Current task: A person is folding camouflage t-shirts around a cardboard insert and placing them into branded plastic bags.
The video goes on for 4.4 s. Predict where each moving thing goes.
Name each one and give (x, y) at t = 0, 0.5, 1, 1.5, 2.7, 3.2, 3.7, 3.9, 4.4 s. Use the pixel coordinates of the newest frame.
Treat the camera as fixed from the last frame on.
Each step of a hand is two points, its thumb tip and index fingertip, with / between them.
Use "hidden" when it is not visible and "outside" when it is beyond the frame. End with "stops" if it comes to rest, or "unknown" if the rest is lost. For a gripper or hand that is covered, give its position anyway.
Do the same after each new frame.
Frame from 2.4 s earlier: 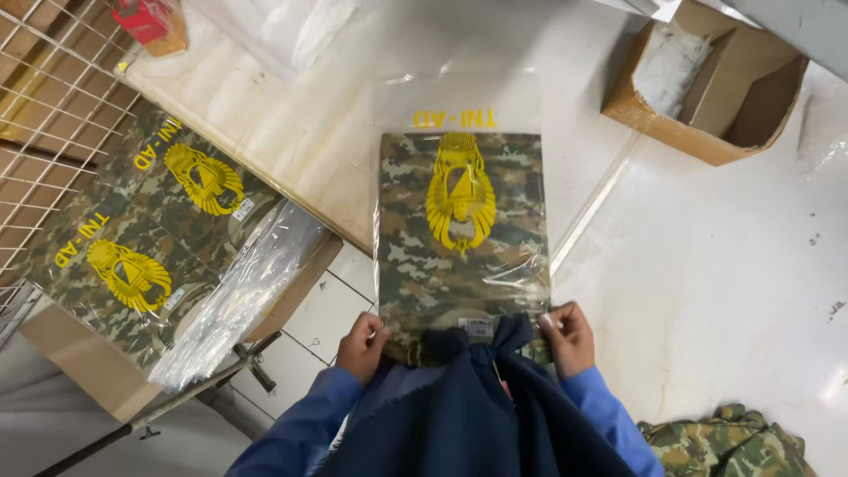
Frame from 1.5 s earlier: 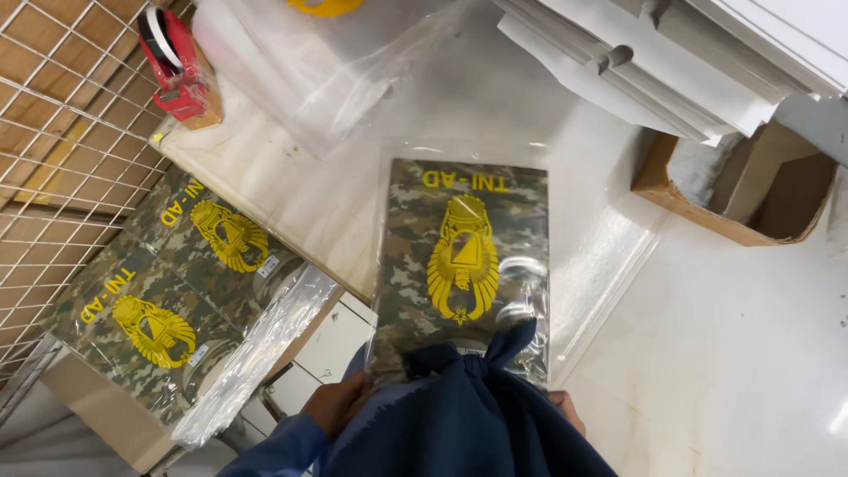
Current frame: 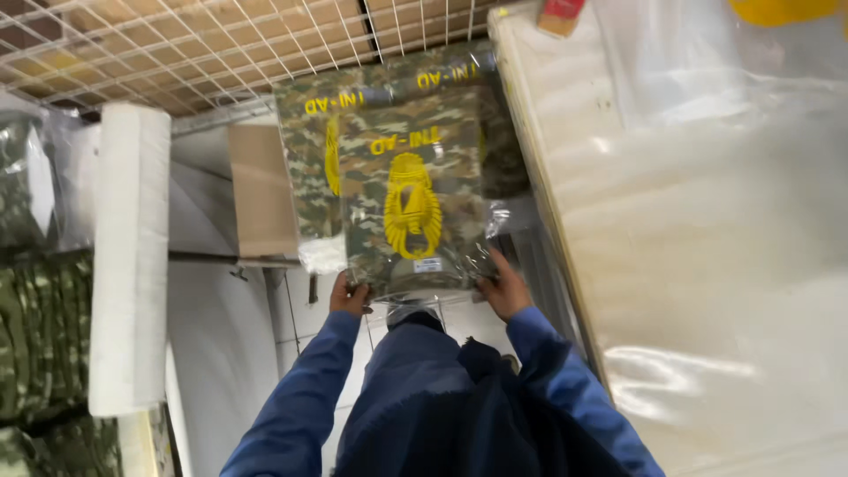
camouflage t-shirt in printed plastic bag: (413, 196) (339, 153) (366, 190) stops
camouflage t-shirt: hidden hidden outside outside outside outside (786, 456) (803, 449) (800, 434)
left hand: (368, 288)/(362, 273) (394, 197)/(388, 159) (445, 209)/(449, 178) outside unknown
right hand: (483, 284)/(490, 250) (400, 222)/(414, 195) outside outside outside unknown

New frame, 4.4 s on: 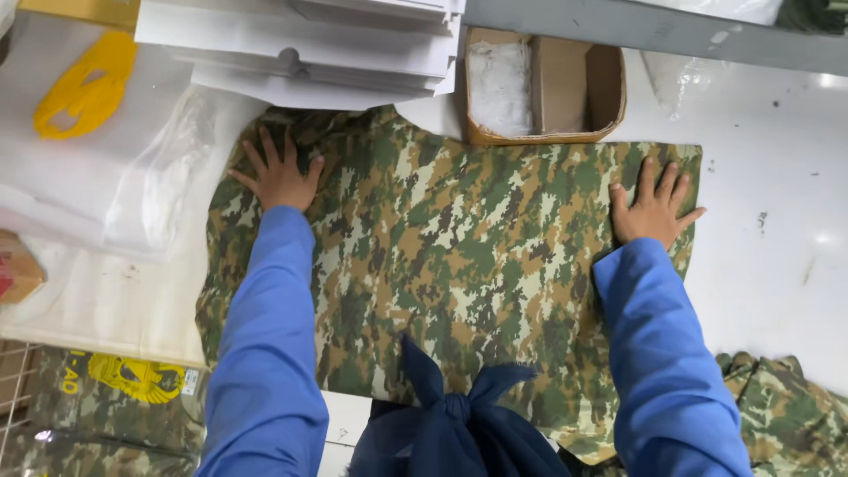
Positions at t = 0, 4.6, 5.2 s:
camouflage t-shirt: (457, 265) (502, 236) (502, 236)
left hand: (323, 163)/(288, 138) outside (267, 297)/(309, 285)

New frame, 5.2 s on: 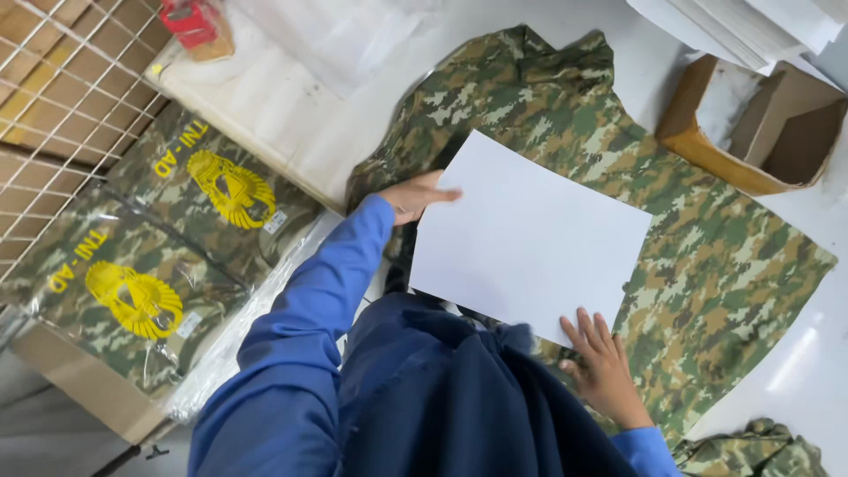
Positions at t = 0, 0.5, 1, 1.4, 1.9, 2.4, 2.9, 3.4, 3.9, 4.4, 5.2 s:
camouflage t-shirt: (623, 252) (623, 252) (623, 252) (623, 252) (586, 281) (563, 286) (538, 291) (553, 267) (583, 263) (573, 264) (565, 254)
white cardboard insert: (530, 238) (487, 196) (484, 198) (477, 182) (447, 223) (451, 109) stops
left hand: (451, 180)/(475, 191) (413, 134)/(409, 131) (408, 152)/(402, 117) (449, 162)/(452, 128) (442, 166)/(435, 136) (414, 175)/(429, 174) (396, 169)/(421, 163) (461, 105)/(468, 113) (452, 186)/(459, 150) (385, 304)/(367, 291) (529, 239)/(568, 192)
right hand: (574, 363)/(578, 321) (569, 260)/(583, 254) (561, 271)/(574, 270) (558, 179)/(586, 140) (527, 229)/(520, 230) (717, 258)/(711, 226) (745, 398)/(753, 385) (678, 262)/(708, 250) (500, 255)/(480, 243) (507, 250)/(489, 234) (638, 455)/(660, 457)

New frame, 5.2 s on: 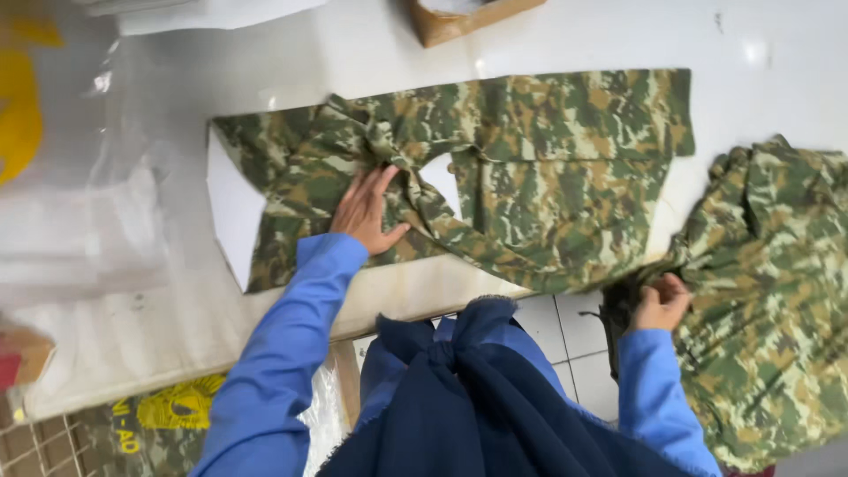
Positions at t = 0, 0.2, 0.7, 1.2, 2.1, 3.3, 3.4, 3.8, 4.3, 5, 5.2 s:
camouflage t-shirt: (470, 179) (467, 186) (459, 199) (465, 195) (472, 210) (466, 189) (461, 187) (450, 198) (447, 186) (441, 180) (434, 183)
left hand: (409, 233)/(393, 177) (425, 243)/(437, 207) (397, 216)/(388, 212) (397, 199)/(384, 200) (391, 216)/(378, 219) (374, 195)/(360, 182) (293, 205)/(279, 199) (272, 214)/(266, 220) (278, 221)/(270, 221) (281, 226)/(272, 223) (280, 222)/(274, 228)
right hand: (647, 291)/(664, 276) (602, 287)/(619, 268) (654, 257)/(628, 257) (619, 231)/(650, 235) (688, 217)/(694, 223) (658, 119)/(670, 105) (643, 117)/(656, 93) (282, 225)/(269, 217) (253, 213)/(262, 204) (454, 15)/(469, 9) (446, 13)/(469, 27)

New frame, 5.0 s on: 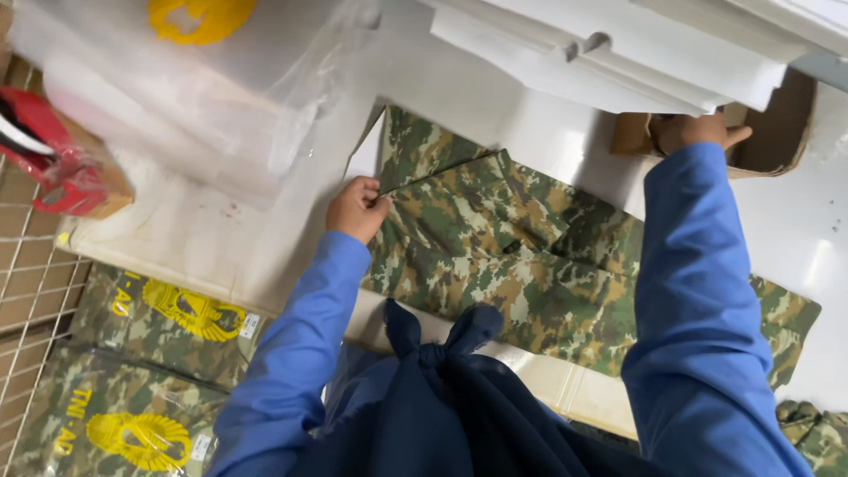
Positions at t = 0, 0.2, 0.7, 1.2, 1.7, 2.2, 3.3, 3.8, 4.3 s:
camouflage t-shirt: (563, 265) (557, 264) (553, 256) (525, 258) (515, 253) (493, 276) (551, 267) (543, 255) (556, 290)
white cardboard insert: (366, 152) (366, 152) (366, 152) (366, 152) (366, 152) (357, 146) (358, 181) (358, 181) (516, 178)
small clear plastic clip: hidden hidden hidden (485, 157) (425, 175) (372, 192) (387, 197) stops
left hand: (390, 206)/(381, 197) (392, 202)/(383, 204) (387, 202)/(379, 207) (392, 201)/(382, 194) (395, 202)/(387, 190) (380, 205)/(368, 182) (383, 206)/(364, 186) (545, 288)/(560, 249) (498, 362)/(492, 384)
right hand: (656, 121)/(669, 122) (658, 120)/(666, 143) (690, 102)/(702, 106) (501, 151)/(498, 140) (377, 189)/(379, 187) (382, 186)/(381, 180) (520, 221)/(534, 219) (740, 339)/(766, 356) (634, 234)/(645, 210)

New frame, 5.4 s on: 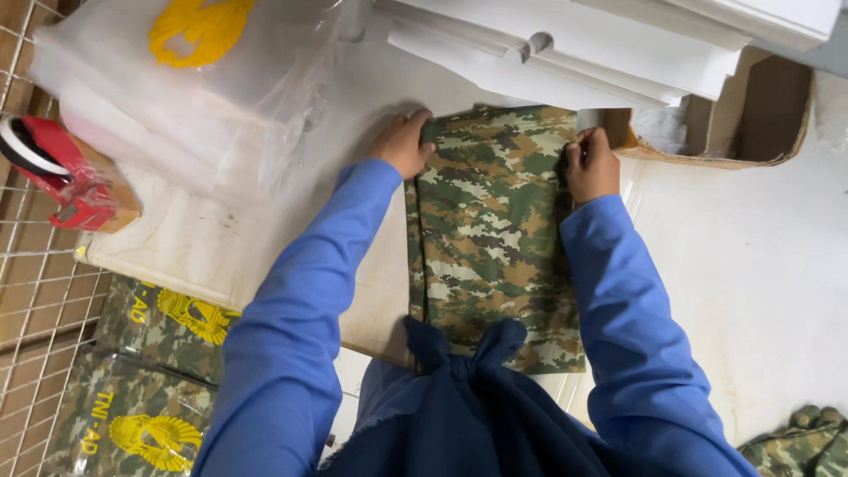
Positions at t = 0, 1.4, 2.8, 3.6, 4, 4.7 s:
camouflage t-shirt: (493, 238) (491, 252) (493, 250) (484, 275) (557, 304) (583, 310)
white cardboard insert: hidden (496, 149) (493, 140) (508, 166) hidden hidden
left hand: (434, 149)/(429, 119) (428, 277)/(416, 273) (446, 157)/(433, 162) (430, 209)/(403, 203) (571, 443)/(594, 457) (364, 228)/(371, 211)
right hand: (570, 147)/(577, 144) (578, 279)/(579, 275) (556, 150)/(563, 167) (602, 189)/(628, 168) (729, 320)/(699, 321) (511, 282)/(515, 248)

